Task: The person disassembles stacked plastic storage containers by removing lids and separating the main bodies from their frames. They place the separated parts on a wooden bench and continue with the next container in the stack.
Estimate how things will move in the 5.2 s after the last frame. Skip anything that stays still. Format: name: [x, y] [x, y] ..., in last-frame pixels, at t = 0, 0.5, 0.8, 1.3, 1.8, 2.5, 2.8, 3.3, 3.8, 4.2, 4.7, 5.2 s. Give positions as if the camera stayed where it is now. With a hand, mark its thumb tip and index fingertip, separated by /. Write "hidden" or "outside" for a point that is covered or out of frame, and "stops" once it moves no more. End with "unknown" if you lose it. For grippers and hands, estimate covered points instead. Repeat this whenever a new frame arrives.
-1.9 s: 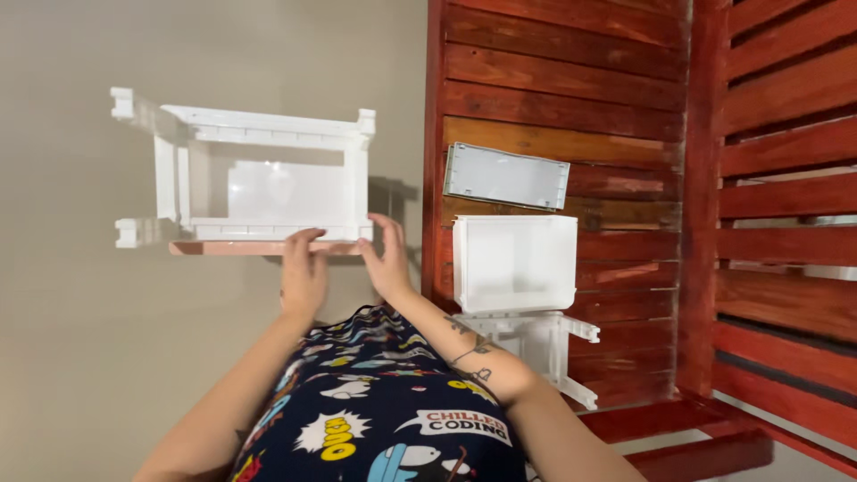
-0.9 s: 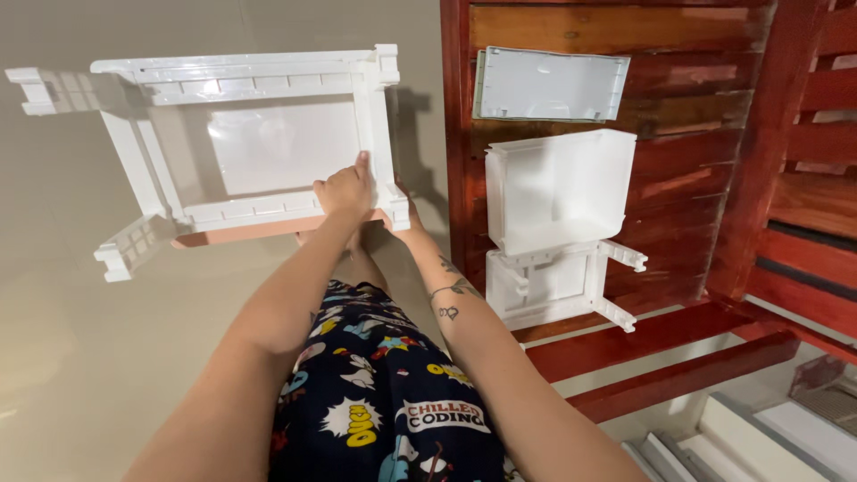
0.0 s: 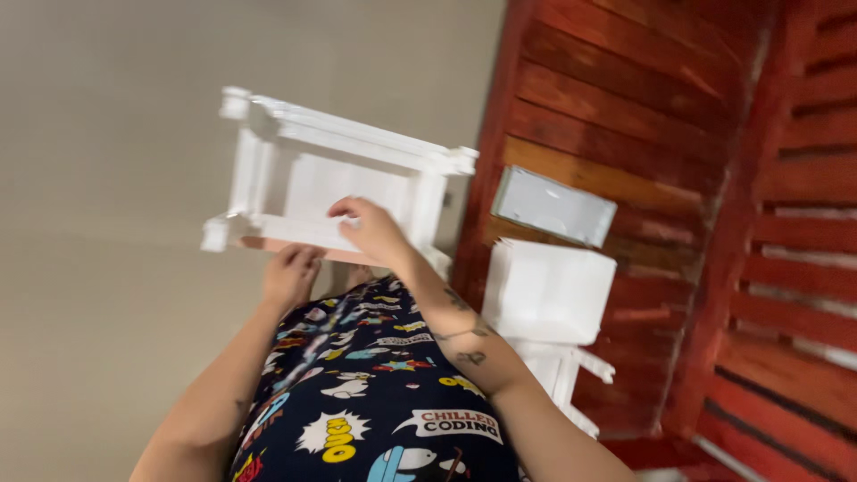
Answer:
white plastic frame with legs: [341, 187] [370, 199] [364, 200] [367, 202] [354, 208] [356, 226] [350, 221] [452, 324] [515, 399] [526, 414] [509, 411] [506, 409]
left hand: [305, 252]/[310, 251] [273, 266]/[271, 216] [279, 249]/[283, 223] [280, 262]/[282, 227] [266, 263]/[276, 222] [251, 233]/[260, 219] [283, 253]/[284, 235] [363, 334]/[368, 328] [443, 409]/[440, 397] [461, 426]/[457, 415] [446, 429]/[445, 421] [447, 433]/[445, 427]
right hand: [344, 227]/[335, 213] [260, 274]/[252, 208] [271, 273]/[262, 222] [285, 262]/[268, 231] [270, 249]/[280, 215] [267, 277]/[248, 248] [275, 309]/[249, 276] [351, 399]/[346, 369] [482, 475]/[465, 454] [481, 463]/[472, 452] [464, 464]/[462, 455] [458, 461]/[455, 456]

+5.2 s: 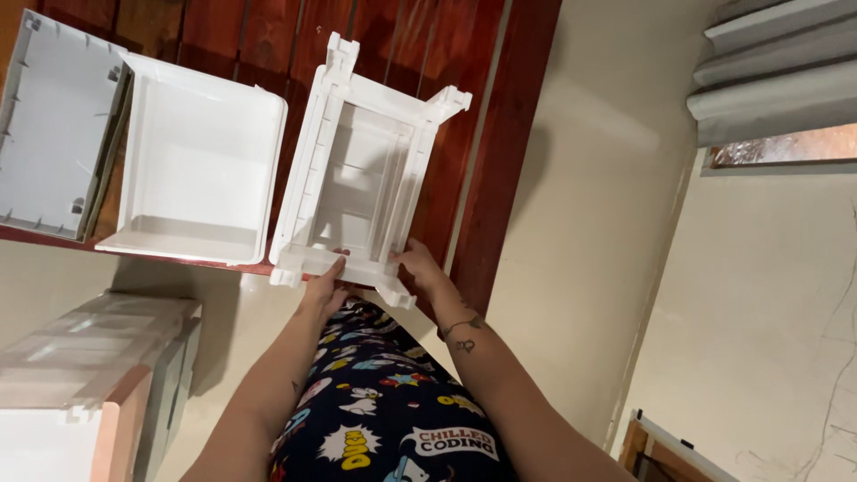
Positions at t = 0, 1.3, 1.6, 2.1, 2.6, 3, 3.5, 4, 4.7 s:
white plastic frame with legs: [364, 185] [341, 163] [345, 160] [350, 160] [364, 178] [376, 180] [384, 103] stops
white plastic drawer bin: [47, 439] [47, 439] [47, 439] [47, 439] [47, 439] [47, 439] [47, 439] [47, 439] outside
pink drawer front panel: [120, 428] [120, 428] [120, 428] [120, 428] [120, 428] [120, 428] [120, 428] [120, 428] outside
left hand: [344, 257]/[345, 249] [326, 267]/[306, 245] [324, 263]/[312, 239] [338, 257]/[322, 244] [326, 252]/[332, 242] [332, 273]/[336, 261] [308, 281]/[306, 276] [172, 285]/[181, 282] outside
right hand: [388, 256]/[394, 245] [381, 259]/[376, 266] [387, 271]/[381, 271] [393, 264]/[392, 257] [393, 251]/[386, 250] [432, 260]/[399, 263] [370, 293]/[364, 303] [214, 229]/[208, 239] [19, 190]/outside

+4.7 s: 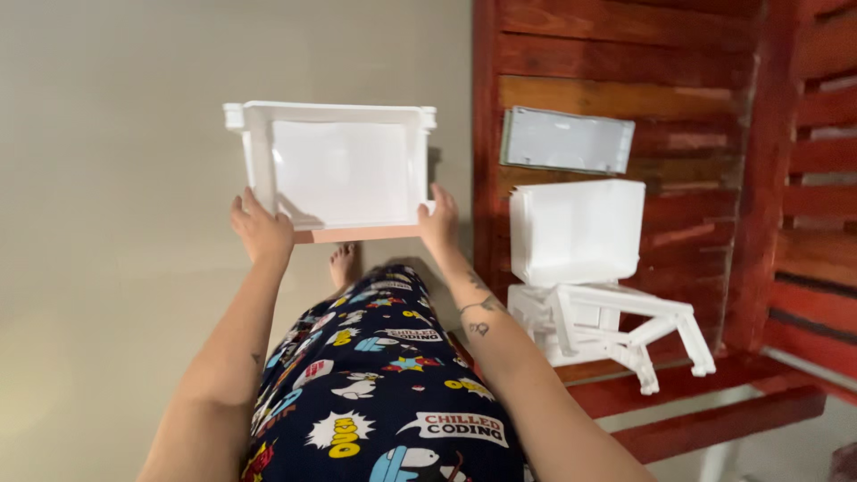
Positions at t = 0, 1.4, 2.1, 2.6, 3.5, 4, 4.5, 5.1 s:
white plastic drawer bin: [340, 171] [337, 170] [345, 216] [346, 227] [350, 253] [355, 266] [356, 283] [348, 295]
pink drawer front panel: [356, 234] [347, 239] [354, 278] [353, 283] [358, 313] [363, 325] [366, 343] [363, 357]
left hand: [278, 215]/[246, 190] [276, 227]/[226, 212] [287, 247]/[261, 228] [297, 249]/[263, 226] [284, 235]/[264, 234] [286, 278]/[260, 232] [285, 302]/[262, 250] [279, 301]/[255, 246]
right hand: [422, 203]/[435, 181] [403, 213]/[447, 193] [415, 248]/[434, 225] [421, 233]/[439, 214] [427, 249]/[434, 213] [433, 238]/[433, 216] [438, 257]/[429, 218] [426, 277]/[432, 241]

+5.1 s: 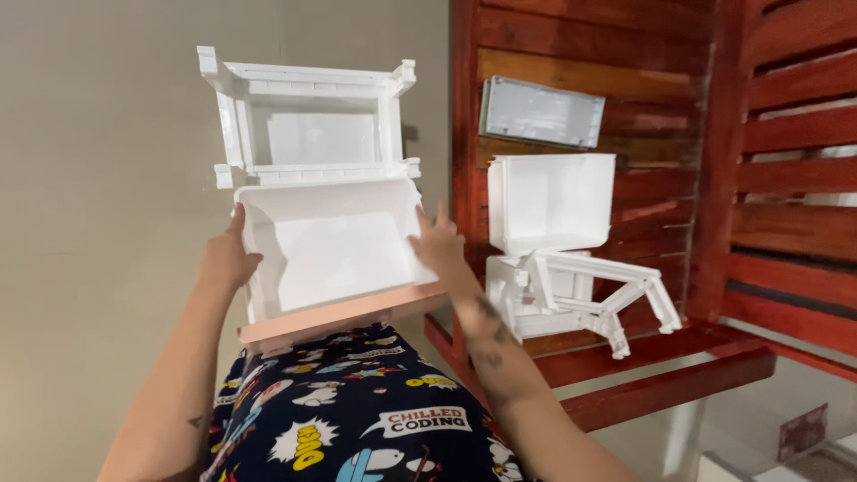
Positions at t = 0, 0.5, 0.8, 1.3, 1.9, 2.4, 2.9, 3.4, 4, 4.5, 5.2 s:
white plastic drawer bin: [335, 249] [346, 262] [247, 385] [239, 447] [252, 456] [222, 410] [307, 372] [382, 424] [368, 473] [356, 470] [358, 346]
pink drawer front panel: [348, 316] [363, 354] [371, 442] outside outside [354, 411] [297, 298] [256, 457] outside [217, 469] [235, 405]
left hand: [260, 260]/[233, 203] [275, 232]/[268, 204] [293, 342]/[283, 350] [326, 434]/[331, 411] [323, 425]/[322, 417] [238, 346]/[262, 335] [169, 269]/[186, 263] [187, 332]/[250, 315] [166, 383]/[248, 406] [163, 363]/[217, 401] [180, 323]/[232, 338]
right hand: [410, 237]/[416, 200] [336, 337]/[377, 321] [411, 403]/[389, 345] [394, 439]/[383, 426] [412, 411]/[390, 409] [443, 301]/[432, 270] [441, 280]/[420, 269] [317, 415]/[361, 391] outside/[263, 454] outside/[270, 470] [359, 379]/[382, 311]

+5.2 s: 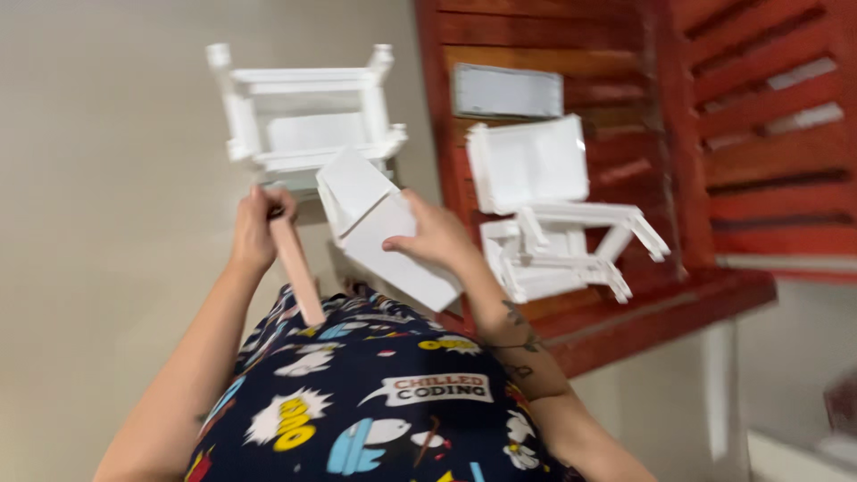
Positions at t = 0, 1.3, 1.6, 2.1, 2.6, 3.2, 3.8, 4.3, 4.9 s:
white plastic drawer bin: [386, 234] [440, 96] [520, 95] [525, 126] [518, 133] [509, 154] [505, 116] stops
pink drawer front panel: [296, 268] [342, 139] [385, 118] [437, 105] [460, 112] [470, 93] [472, 13] [489, 59] [476, 74]
left hand: [251, 185]/[286, 221] [369, 122]/[351, 138] [368, 76]/[362, 118] [369, 80]/[379, 120] [388, 104]/[398, 137] [400, 105]/[406, 136] [430, 98]/[414, 86] [407, 112]/[404, 105] [404, 116]/[399, 117]
right hand: [390, 246]/[401, 195] [473, 212]/[457, 196] [476, 180]/[474, 163] [472, 187]/[471, 172] [462, 191]/[462, 173] [452, 198]/[458, 188] [444, 156]/[431, 155] [432, 123]/[435, 122] [426, 133]/[429, 131]

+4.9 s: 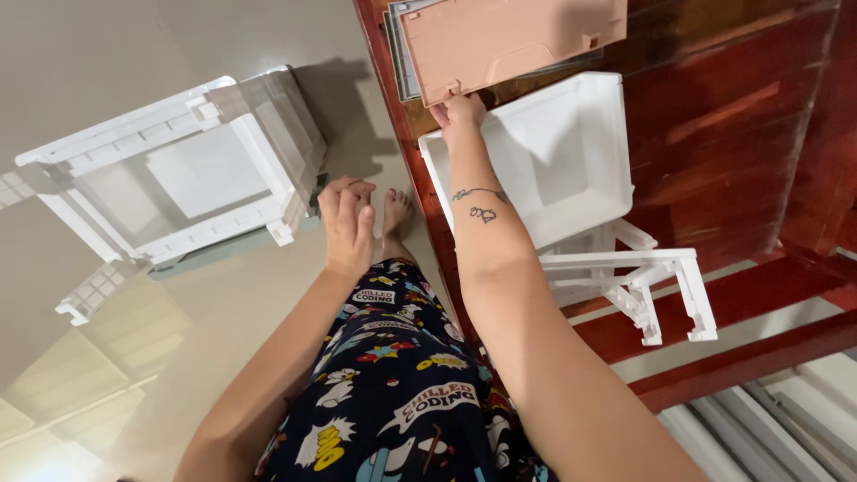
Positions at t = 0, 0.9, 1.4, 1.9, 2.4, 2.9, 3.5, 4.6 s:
white plastic frame with legs: [619, 280] [619, 280] [552, 307] [566, 355] [572, 386] [563, 378] [570, 368] [536, 358]
pink drawer front panel: [513, 40] [437, 346] stops
left hand: [370, 203]/[369, 186] [441, 295]/[438, 284] [470, 354]/[448, 309] [480, 370]/[458, 347] [489, 411]/[486, 387] [477, 411]/[480, 393] [494, 403]/[491, 377] [422, 370]/[450, 376]
right hand: [444, 93]/[451, 81] [486, 263]/[488, 250] [490, 347]/[501, 336] [467, 426]/[467, 384] [486, 441]/[486, 421] [487, 436]/[491, 419] [490, 420]/[499, 399] [469, 436]/[471, 419]

